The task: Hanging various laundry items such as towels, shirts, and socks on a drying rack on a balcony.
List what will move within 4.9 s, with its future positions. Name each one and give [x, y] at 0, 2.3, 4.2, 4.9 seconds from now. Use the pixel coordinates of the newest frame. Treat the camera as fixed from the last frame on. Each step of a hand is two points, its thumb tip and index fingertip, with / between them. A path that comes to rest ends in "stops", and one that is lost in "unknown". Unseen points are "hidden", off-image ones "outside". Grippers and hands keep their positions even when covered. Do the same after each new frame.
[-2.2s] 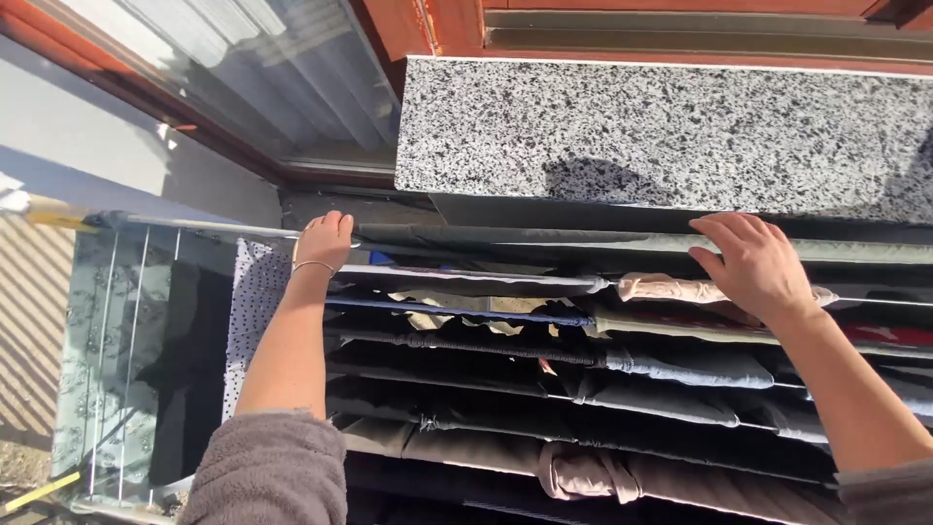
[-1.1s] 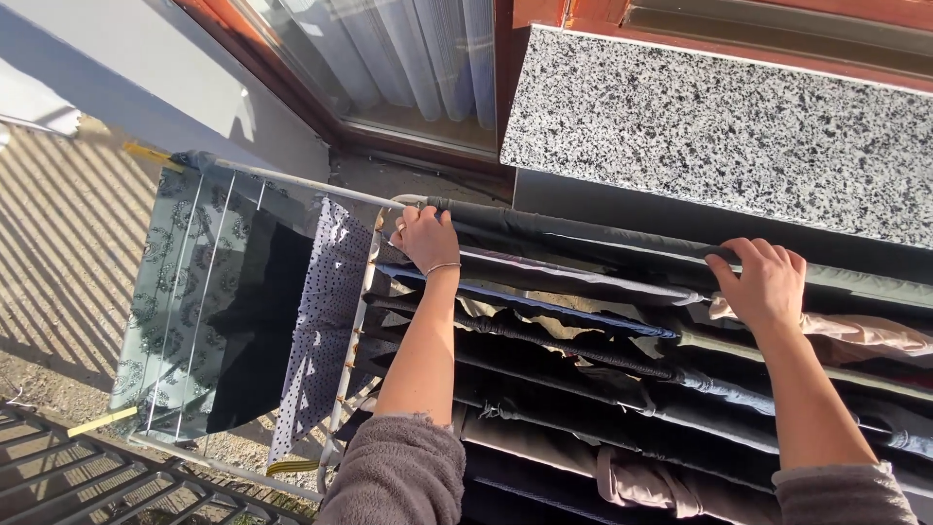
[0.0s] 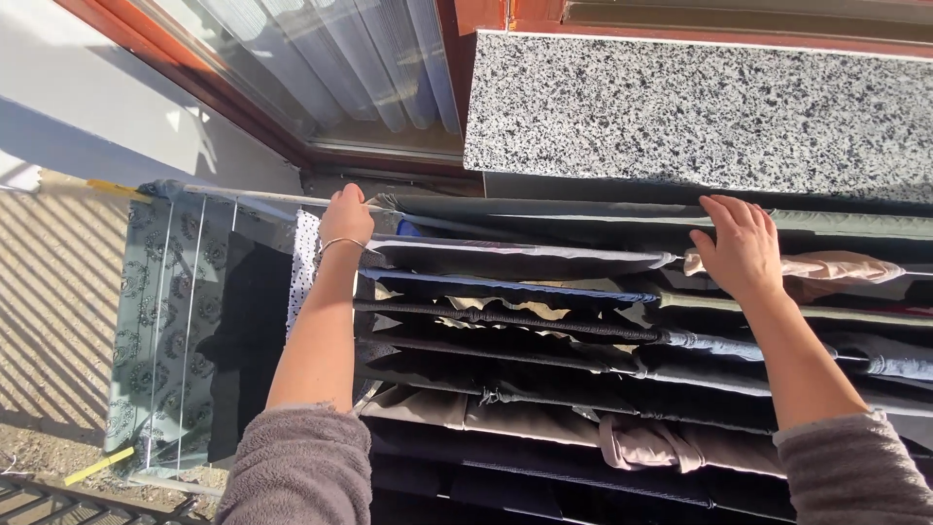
dark green garment: [547, 216] [666, 178] stops
left hand: [359, 209]/[362, 206] outside outside outside
right hand: [696, 233]/[705, 198] outside outside outside

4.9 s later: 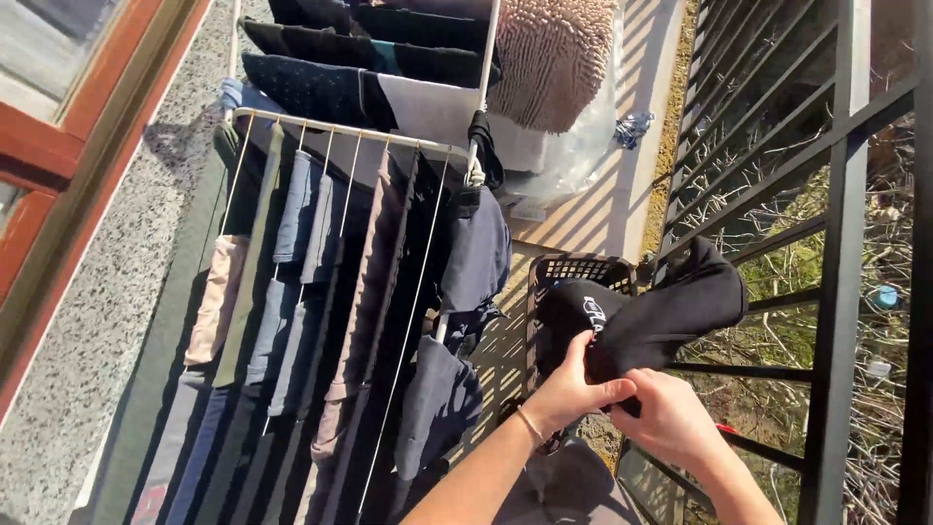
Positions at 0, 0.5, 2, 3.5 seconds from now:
black sweatshirt with white logo: [649, 324] [556, 357] outside outside
left hand: [629, 385]/[591, 332] [506, 425]/[514, 428] outside unknown
right hand: [619, 410]/[642, 407] [620, 394]/[607, 373] outside unknown

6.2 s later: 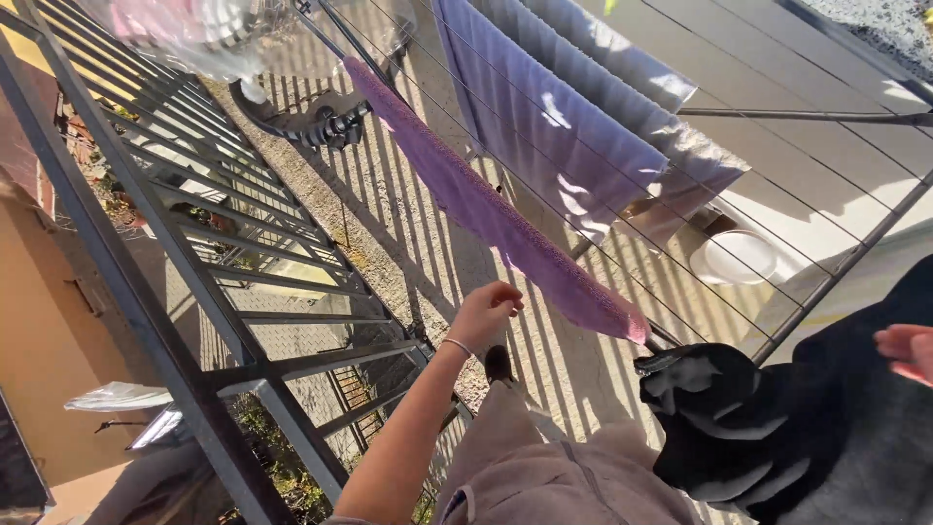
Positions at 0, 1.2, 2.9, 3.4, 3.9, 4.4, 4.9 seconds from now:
pink towel: [496, 219] [514, 246] outside [552, 2] [542, 89] [520, 117] [521, 102]
left hand: [509, 303]/[522, 299] [371, 145]/[376, 141] outside outside [494, 63]/[474, 72] [484, 33]/[468, 49] outside/[400, 4]
right hand: [914, 333]/[887, 328] [513, 326]/[542, 342] [711, 6]/outside [712, 61]/[715, 57] [574, 146]/[590, 187] [605, 141]/[612, 182] [670, 200]/[694, 217]

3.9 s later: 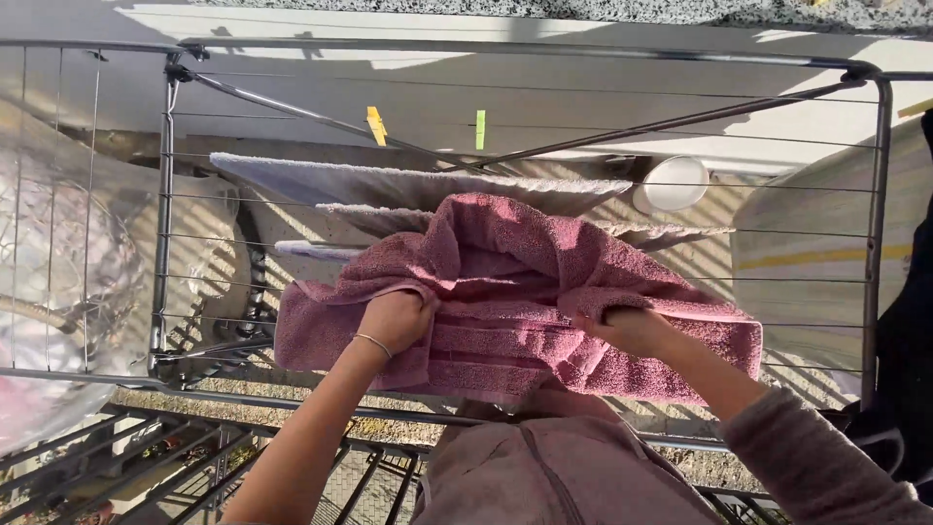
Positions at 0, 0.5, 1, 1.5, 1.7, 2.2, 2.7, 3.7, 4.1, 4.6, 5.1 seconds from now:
black sweatshirt with white logo: [907, 335] [907, 335] [907, 335] [907, 335] [907, 335] [907, 335] [907, 335] outside outside outside outside
pink towel: [518, 306] [506, 329] [509, 334] [512, 358] [512, 363] [475, 365] [473, 377] stops
left hand: [440, 299]/[422, 312] [396, 265]/[382, 273] [296, 280]/[281, 288] [315, 294]/[307, 296] [310, 296]/[311, 292] [245, 267]/[247, 269] [415, 285]/[404, 269] outside/[923, 313] outside [656, 488]/[691, 444] outside/[404, 511]
right hand: [584, 328]/[624, 350] [589, 280]/[611, 295] [701, 312]/[723, 300] [747, 317]/[764, 318] [736, 350]/[770, 345] [754, 350]/[742, 345] [913, 420]/[926, 414] outside outside [790, 471]/[832, 434] outside

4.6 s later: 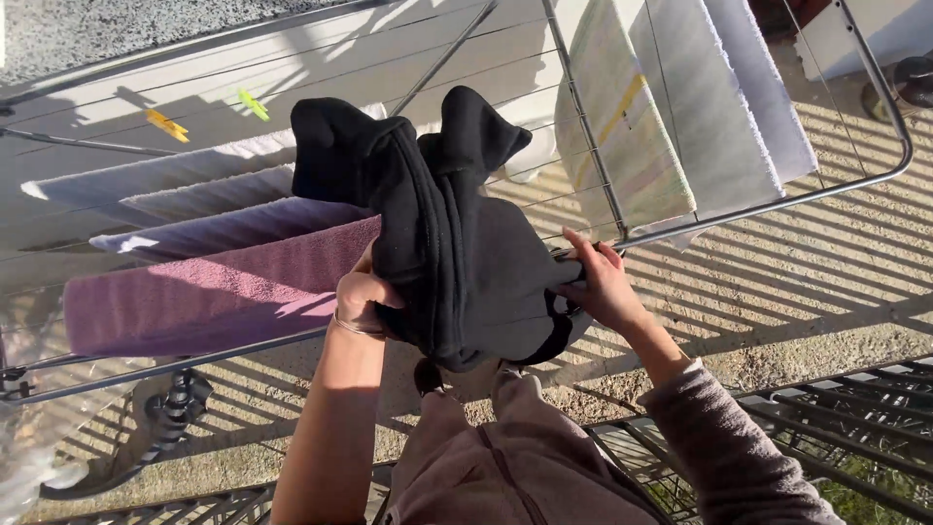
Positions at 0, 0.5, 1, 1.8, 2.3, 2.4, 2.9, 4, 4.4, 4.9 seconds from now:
black sweatshirt with white logo: [445, 233] [328, 397] [285, 427] [315, 416] [166, 291] [229, 297] [283, 300] [274, 322] [267, 326] [277, 332]
left hand: [393, 310]/[405, 261] [229, 493]/[239, 450] [268, 462]/[242, 385] [147, 455]/[141, 429] outside [102, 351]/[50, 336] [172, 349]/[141, 328] [187, 332]/[165, 339] [189, 345]/[167, 340] [174, 352]/[183, 347]
right hand: [561, 292]/[571, 244] [450, 357]/[422, 346] [218, 471]/[198, 467] [433, 389]/[444, 363] [325, 192]/[276, 151] [326, 239]/[294, 225] [337, 342]/[337, 312] [312, 323]/[339, 312] [355, 306]/[338, 275] [370, 299]/[403, 297]

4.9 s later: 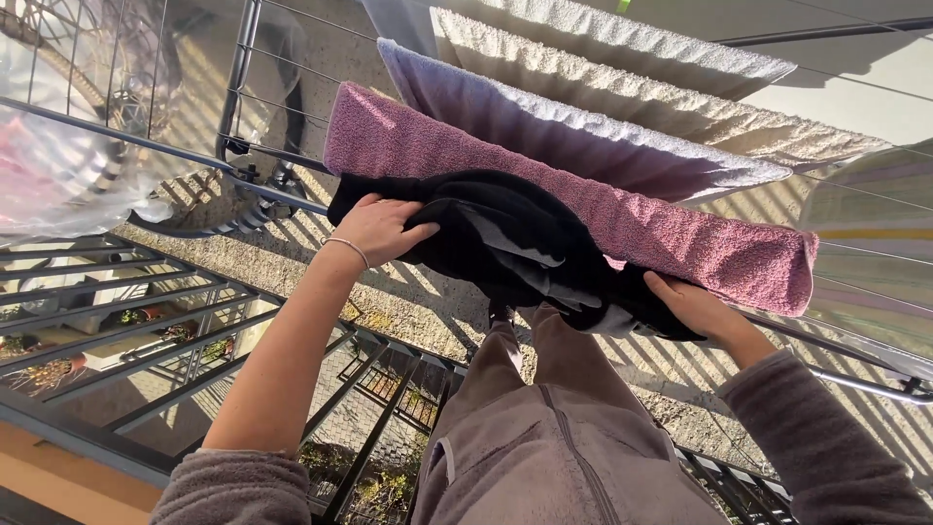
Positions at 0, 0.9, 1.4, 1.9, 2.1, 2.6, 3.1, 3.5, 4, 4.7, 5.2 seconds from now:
black sweatshirt with white logo: [510, 248] [512, 258] [508, 265] [524, 267] [569, 264] [526, 266] [524, 253] [517, 259] [524, 268] [537, 303] [579, 305]
left hand: [438, 227]/[424, 215] [398, 218]/[389, 227] [486, 315]/[470, 283] [600, 256]/[603, 237] [549, 260]/[531, 253] [522, 252]/[501, 247] [498, 226]/[486, 210] [485, 204]/[469, 193] [339, 213]/[349, 212] [324, 220]/[324, 228] [304, 192]/[293, 226]
right hand: [644, 282]/[649, 285] [648, 276]/[648, 283] [680, 302]/[673, 283] [613, 326]/[643, 256] [703, 290]/[702, 256] [637, 306]/[628, 292] [633, 275]/[632, 267] [652, 292]/[643, 286] [703, 376]/[692, 363] [756, 359]/[746, 361] [883, 344]/[893, 356]

